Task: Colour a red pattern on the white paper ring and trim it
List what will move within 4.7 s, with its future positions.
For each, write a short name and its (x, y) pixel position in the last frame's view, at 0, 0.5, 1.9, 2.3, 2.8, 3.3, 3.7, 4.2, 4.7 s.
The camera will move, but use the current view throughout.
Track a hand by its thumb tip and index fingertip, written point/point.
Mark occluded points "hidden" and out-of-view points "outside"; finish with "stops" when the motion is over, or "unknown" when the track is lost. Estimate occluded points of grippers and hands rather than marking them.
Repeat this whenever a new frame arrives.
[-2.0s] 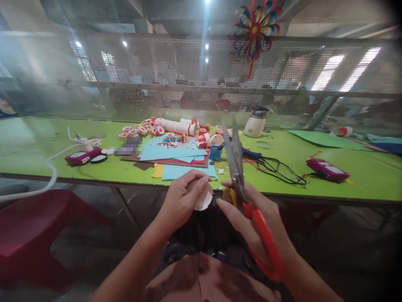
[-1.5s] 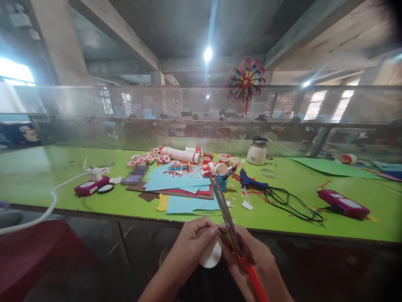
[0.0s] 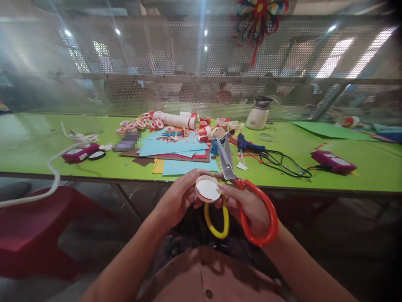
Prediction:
white paper ring with red markings: (208, 189) (200, 177) (194, 177) (194, 179) (194, 180) (194, 180) (196, 180) stops
large scissors with red and yellow handles: (234, 186) (230, 188) (248, 219) (249, 219) (250, 222) (248, 219) (249, 219) (249, 217) (251, 222)
left hand: (203, 172)/(214, 178) (194, 175)/(197, 165) (189, 169)/(195, 178) (188, 170)/(195, 179) (189, 172)/(197, 181) (191, 173)/(197, 178) (192, 172)/(198, 177) (193, 173)/(199, 176) (195, 174)/(200, 179)
right hand: (216, 184)/(213, 178) (219, 180)/(210, 180) (245, 232)/(240, 208) (246, 231)/(240, 210) (246, 232)/(239, 214) (243, 231)/(236, 209) (243, 230)/(235, 211) (243, 230)/(237, 206) unknown

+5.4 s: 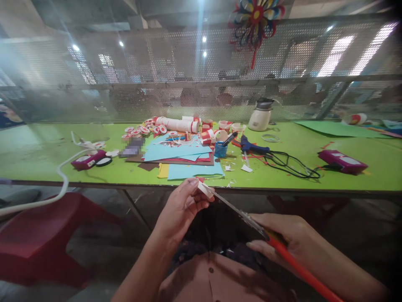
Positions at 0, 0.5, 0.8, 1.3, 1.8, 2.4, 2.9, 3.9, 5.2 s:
white paper ring with red markings: (205, 189) (199, 183) (197, 180) (197, 178) (196, 175) (195, 175) (195, 176) (192, 175) (185, 168)
large scissors with red and yellow handles: (263, 232) (270, 220) (268, 226) (265, 227) (260, 234) (259, 240) (262, 232) (260, 223) (251, 235)
left hand: (200, 180)/(206, 181) (192, 176)/(200, 176) (187, 174)/(200, 174) (187, 172)/(198, 173) (188, 174)/(192, 166) (189, 175)/(193, 171) (185, 174)/(193, 167) (183, 173)/(189, 168) (175, 168)/(179, 166)
right hand: (251, 241)/(243, 234) (262, 226)/(248, 213) (258, 234)/(245, 219) (254, 232)/(246, 220) (250, 244)/(238, 230) (251, 255)/(239, 237) (251, 242)/(243, 229) (251, 226)/(241, 216) (243, 244)/(233, 232)

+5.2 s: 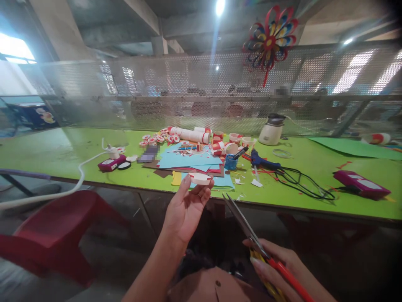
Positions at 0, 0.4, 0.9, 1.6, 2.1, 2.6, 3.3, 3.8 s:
white paper ring with red markings: (200, 179) (202, 179) (208, 181) (208, 183) (207, 183) (206, 183) (209, 184) (206, 189)
large scissors with red and yellow handles: (261, 251) (260, 258) (267, 257) (267, 262) (266, 265) (260, 265) (267, 257) (262, 257)
left hand: (191, 178)/(195, 177) (193, 179)/(197, 174) (198, 179)/(202, 175) (198, 181)/(201, 176) (200, 181)/(206, 177) (198, 181)/(202, 182) (199, 181)/(204, 168) (196, 185)/(205, 171)
right hand: (252, 259)/(242, 246) (253, 267)/(240, 250) (259, 269)/(247, 254) (259, 272)/(247, 261) (258, 273)/(247, 265) (254, 275)/(245, 266) (258, 265)/(248, 253) (253, 262)/(244, 246)

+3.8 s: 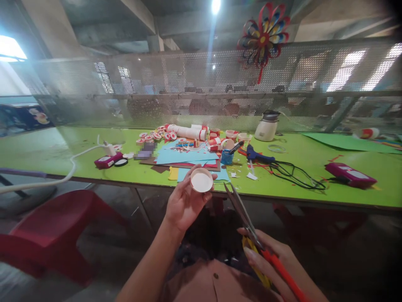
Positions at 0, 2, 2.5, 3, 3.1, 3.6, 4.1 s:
white paper ring with red markings: (202, 180) (207, 187) (206, 188) (206, 188) (206, 189) (208, 187) (208, 190)
large scissors with red and yellow handles: (256, 243) (253, 253) (259, 253) (251, 247) (250, 245) (251, 247) (253, 250)
left hand: (192, 176)/(201, 163) (211, 199)/(203, 167) (205, 195)/(210, 177) (199, 189)/(206, 174) (201, 191)/(207, 175) (204, 195)/(211, 177) (206, 202)/(208, 168)
right hand: (247, 248)/(238, 234) (256, 271)/(238, 254) (257, 269)/(240, 249) (251, 259)/(232, 244) (247, 255)/(231, 243) (244, 258)/(235, 246) (249, 268)/(240, 248)

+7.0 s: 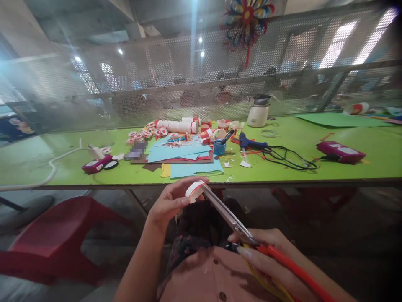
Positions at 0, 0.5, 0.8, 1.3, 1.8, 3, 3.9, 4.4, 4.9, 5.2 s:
white paper ring with red markings: (195, 191) (196, 190) (196, 190) (195, 191) (196, 191) (197, 192) (200, 185) (206, 186) stops
left hand: (189, 201)/(202, 181) (190, 201)/(203, 180) (190, 202)/(203, 180) (189, 202)/(202, 181) (190, 201)/(203, 181) (193, 202)/(204, 185) (201, 198)/(203, 172) (209, 201)/(206, 172) (212, 201)/(208, 174) (211, 198)/(207, 172)
right hand: (243, 249)/(232, 242) (246, 249)/(233, 243) (242, 249)/(232, 246) (240, 247)/(232, 246) (244, 247)/(233, 246) (247, 243)/(243, 261) (238, 238)/(228, 231) stops

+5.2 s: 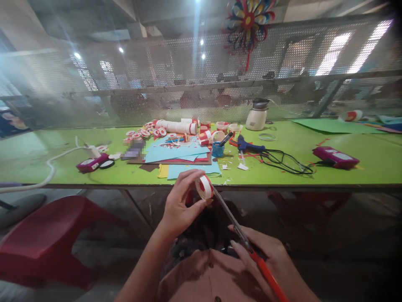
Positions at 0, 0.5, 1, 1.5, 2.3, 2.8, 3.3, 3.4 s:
white paper ring with red markings: (204, 187) (205, 187) (205, 189) (205, 189) (201, 189) (200, 196) stops
large scissors with red and yellow handles: (243, 237) (243, 237) (244, 238) (244, 238) (246, 240) (250, 245) stops
left hand: (209, 201)/(205, 174) (209, 200)/(204, 175) (208, 202)/(204, 175) (207, 203)/(204, 176) (202, 202)/(203, 178) (191, 188)/(209, 189) (193, 185)/(210, 196) (192, 186)/(209, 196)
right hand: (236, 244)/(226, 234) (240, 242)/(229, 233) (241, 242)/(232, 237) (243, 242)/(231, 236) (241, 252)/(230, 241) (255, 266)/(237, 253) (253, 262)/(238, 254) (253, 262)/(238, 257)

